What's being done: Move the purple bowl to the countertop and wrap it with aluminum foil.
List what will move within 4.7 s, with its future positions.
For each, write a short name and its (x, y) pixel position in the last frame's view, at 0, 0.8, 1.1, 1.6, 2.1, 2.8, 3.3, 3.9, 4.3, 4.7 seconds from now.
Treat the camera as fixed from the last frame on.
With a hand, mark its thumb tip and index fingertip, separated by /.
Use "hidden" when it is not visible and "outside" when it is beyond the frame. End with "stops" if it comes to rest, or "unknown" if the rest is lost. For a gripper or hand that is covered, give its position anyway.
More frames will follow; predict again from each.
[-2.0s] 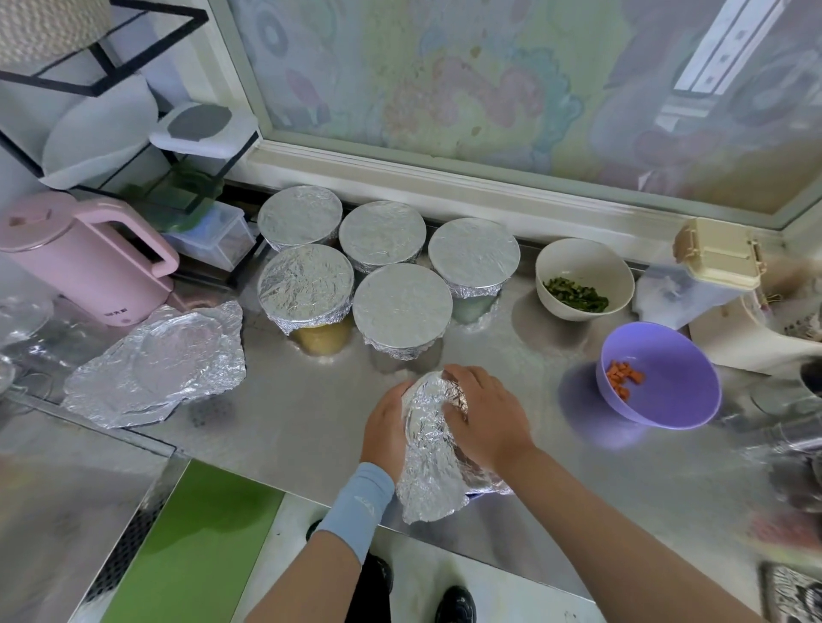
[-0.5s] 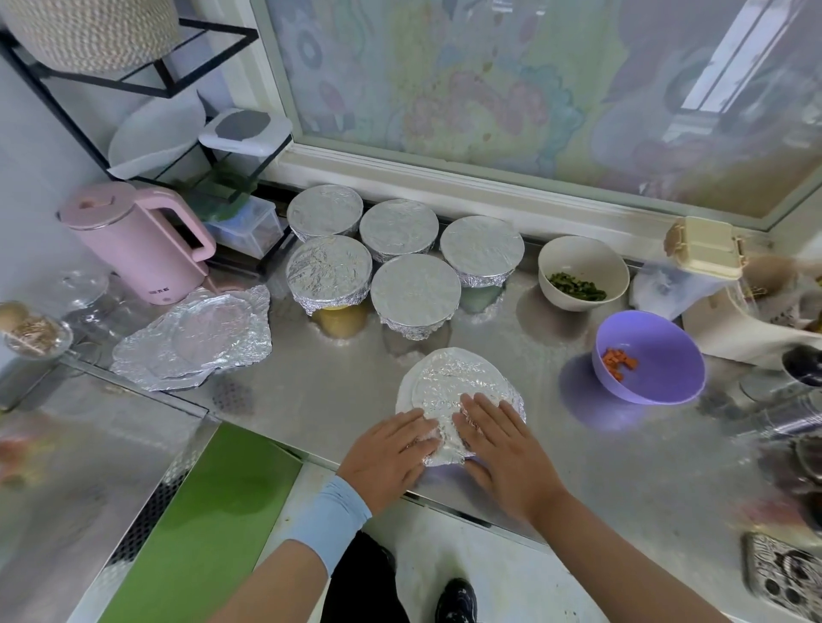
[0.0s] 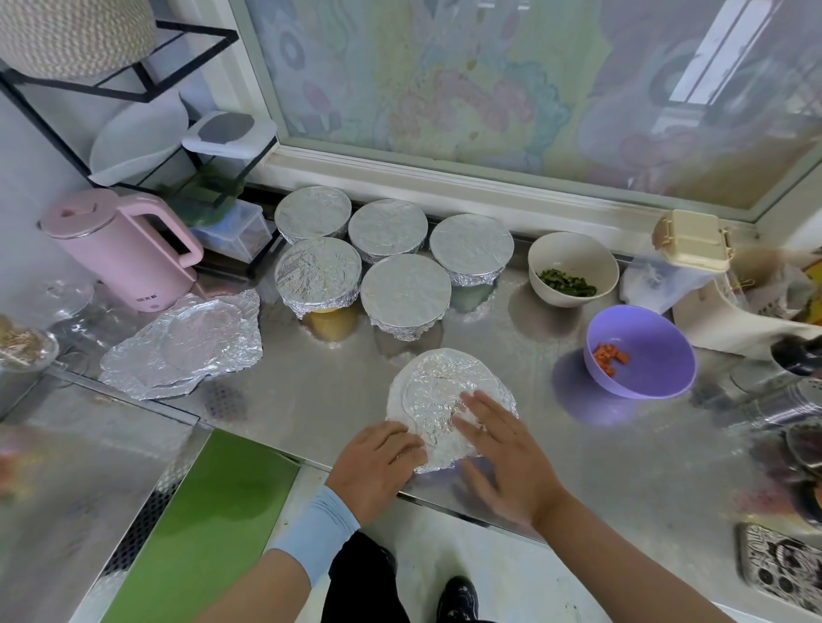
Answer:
aluminum foil sheet: (447, 403) (443, 407) (440, 396) (447, 403) (440, 395) (451, 423) (460, 410) (459, 414) (460, 410) (452, 407)
left hand: (412, 458)/(422, 456) (412, 467)/(421, 467) (424, 460)/(429, 452) (400, 379)/(396, 377) (397, 346)/(411, 353) (409, 373)/(400, 357) (455, 405)/(441, 361) (476, 466)/(455, 373) (474, 465)/(455, 381) (468, 418)/(432, 348)
right hand: (463, 460)/(454, 418) (473, 460)/(454, 426) (489, 434)/(459, 394) (494, 371)/(503, 378) (478, 359)/(481, 343) (493, 370)/(494, 373) (505, 360)/(501, 353) (477, 374)/(473, 354) (484, 372)/(472, 357) (471, 370)/(464, 352)

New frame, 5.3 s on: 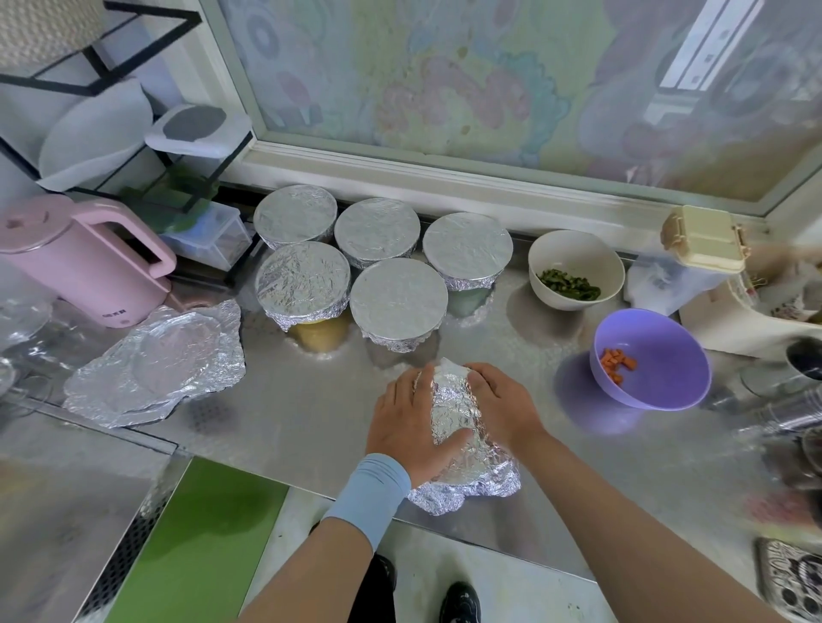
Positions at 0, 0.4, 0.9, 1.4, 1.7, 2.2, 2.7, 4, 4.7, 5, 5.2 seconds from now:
aluminum foil sheet: (455, 426) (456, 435) (459, 429) (450, 439) (451, 437) (449, 447) (457, 445) (460, 449) (459, 455) stops
left hand: (467, 426)/(429, 360) (474, 483)/(436, 389) (478, 491)/(440, 385) (434, 409)/(414, 374) (431, 402)/(409, 367) (427, 390)/(426, 366) (443, 381)/(446, 362) (437, 374)/(443, 378) (445, 374)/(451, 376) (434, 381)/(446, 372) (444, 384)/(452, 381)
right hand: (474, 372)/(460, 370) (483, 418)/(493, 383) (487, 421)/(498, 386) (464, 390)/(458, 364) (465, 380)/(456, 361) (463, 377)/(455, 370) (495, 409)/(497, 390) (472, 376)/(463, 379) (474, 380)/(466, 380) (472, 391)/(467, 381) (477, 394)/(469, 390)

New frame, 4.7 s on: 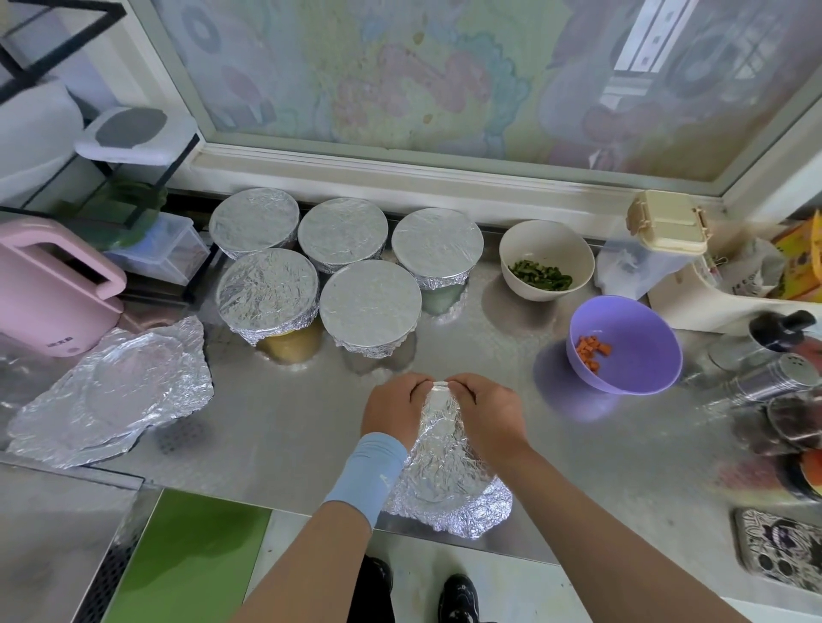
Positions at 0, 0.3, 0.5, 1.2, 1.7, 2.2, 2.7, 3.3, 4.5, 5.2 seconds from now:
aluminum foil sheet: (444, 460) (445, 459) (441, 462) (450, 467) (451, 470) (421, 451) (426, 451) (429, 452) (439, 451) (443, 457)
purple bowl: (444, 465) (445, 463) (441, 466) (450, 471) (450, 474) (420, 457) (426, 456) (429, 457) (439, 456) (440, 462)
left hand: (424, 378)/(431, 379) (413, 387)/(425, 376) (424, 388)/(431, 384) (404, 409)/(416, 394) (427, 385)/(437, 382) (375, 393)/(390, 376) (387, 380)/(397, 381) (395, 376)/(404, 379) (413, 375)/(422, 378) (397, 392)/(403, 393)
right hand: (454, 382)/(446, 383) (453, 393)/(447, 384) (457, 395)/(450, 392) (450, 392)/(448, 387) (459, 396)/(455, 399) (418, 379)/(414, 379) (413, 378)/(409, 377) (426, 383)/(424, 386) (438, 380)/(435, 382) (439, 386)/(436, 385)

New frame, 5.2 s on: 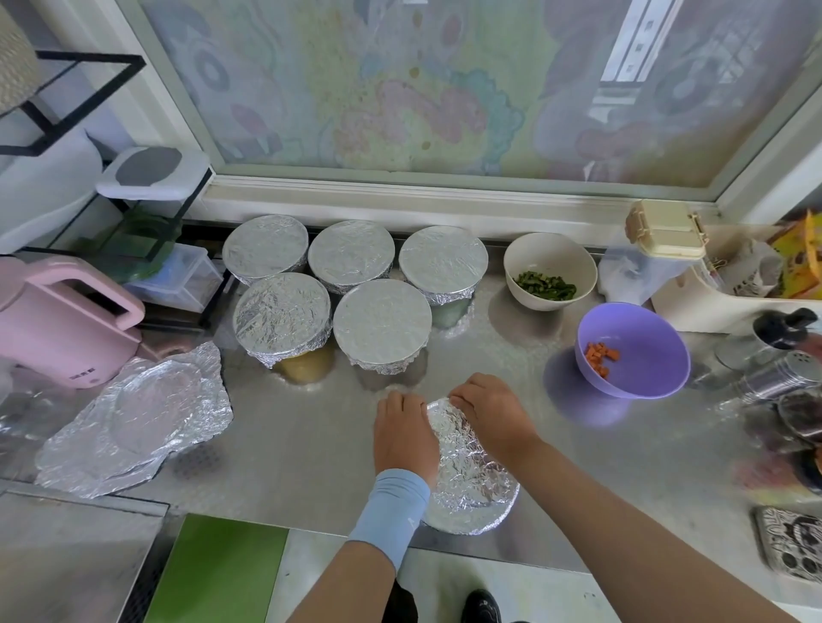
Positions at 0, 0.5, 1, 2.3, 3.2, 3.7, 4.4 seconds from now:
purple bowl: (460, 474) (467, 478) (471, 475) (471, 480) (471, 472) stops
left hand: (413, 406)/(419, 407) (427, 409)/(439, 397) (443, 400)/(449, 401) (421, 411)/(433, 409) (424, 406)/(433, 397) (436, 394)/(443, 397) (437, 397)/(444, 387)
right hand: (454, 399)/(451, 398) (460, 408)/(455, 394) (469, 389)/(465, 400) (463, 408)/(459, 400) (472, 401)/(468, 394) (470, 397)/(464, 400) (481, 399)/(474, 391)

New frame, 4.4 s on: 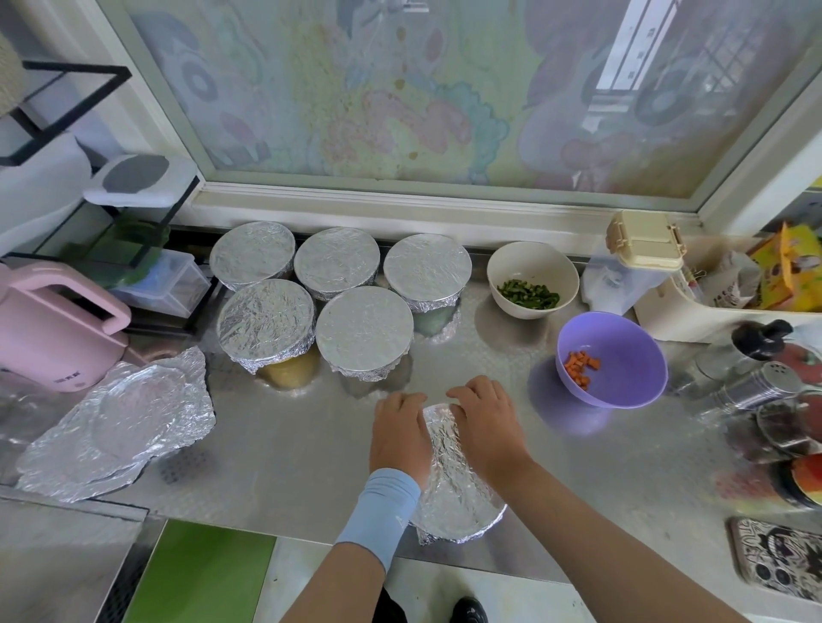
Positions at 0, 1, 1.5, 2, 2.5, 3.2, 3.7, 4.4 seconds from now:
aluminum foil sheet: (452, 475) (457, 481) (464, 477) (469, 479) (473, 478) (474, 477) (465, 475) (459, 467)
purple bowl: (452, 480) (457, 486) (464, 482) (469, 484) (473, 483) (474, 483) (465, 481) (459, 471)
left hand: (415, 405)/(423, 395) (443, 404)/(449, 406) (425, 417)/(438, 405) (437, 409)/(445, 416) (431, 415)/(442, 404) (430, 412)/(441, 410) (436, 403)/(445, 402) (437, 414)/(442, 385)
right hand: (459, 407)/(452, 399) (474, 413)/(468, 415) (465, 410)/(460, 399) (464, 408)/(461, 409) (467, 408)/(463, 406) (465, 406)/(459, 405) (460, 404)/(454, 401) (462, 410)/(453, 384)

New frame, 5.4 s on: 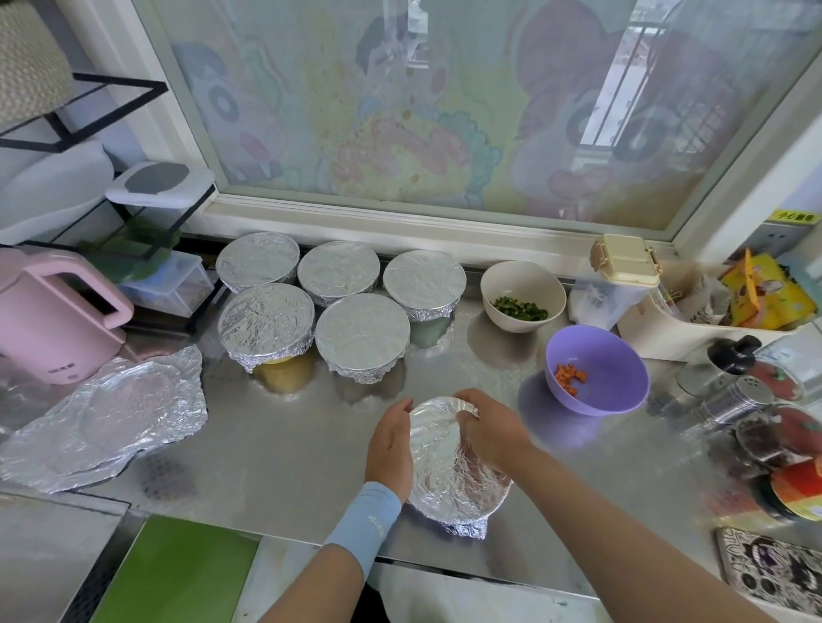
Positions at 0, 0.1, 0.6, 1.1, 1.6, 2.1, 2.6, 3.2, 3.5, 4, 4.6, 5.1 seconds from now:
aluminum foil sheet: (450, 462) (450, 463) (445, 461) (434, 461) (427, 457) (425, 455) (425, 453) (423, 444) (423, 444) (425, 439) (429, 440) (433, 435)
purple bowl: (450, 469) (450, 470) (445, 468) (438, 467) (432, 462) (430, 460) (430, 459) (427, 451) (426, 450) (428, 446) (432, 446) (435, 442)
left hand: (405, 415)/(417, 402) (391, 418)/(397, 398) (406, 439)/(396, 414) (402, 457)/(386, 433) (400, 420)/(394, 394) (390, 419)/(388, 395) (384, 424)/(382, 403) (395, 432)/(379, 408) (388, 443)/(368, 416) (387, 422)/(381, 400) (386, 417)/(386, 399) (400, 453)/(383, 438)
right hand: (463, 410)/(454, 398) (467, 413)/(463, 400) (454, 420)/(450, 396) (434, 436)/(431, 392) (426, 433)/(421, 379) (418, 436)/(417, 390) (422, 431)/(435, 385) (425, 425)/(414, 383) (418, 422)/(404, 377) (429, 414)/(425, 376) (431, 409)/(424, 370) (444, 408)/(459, 368)

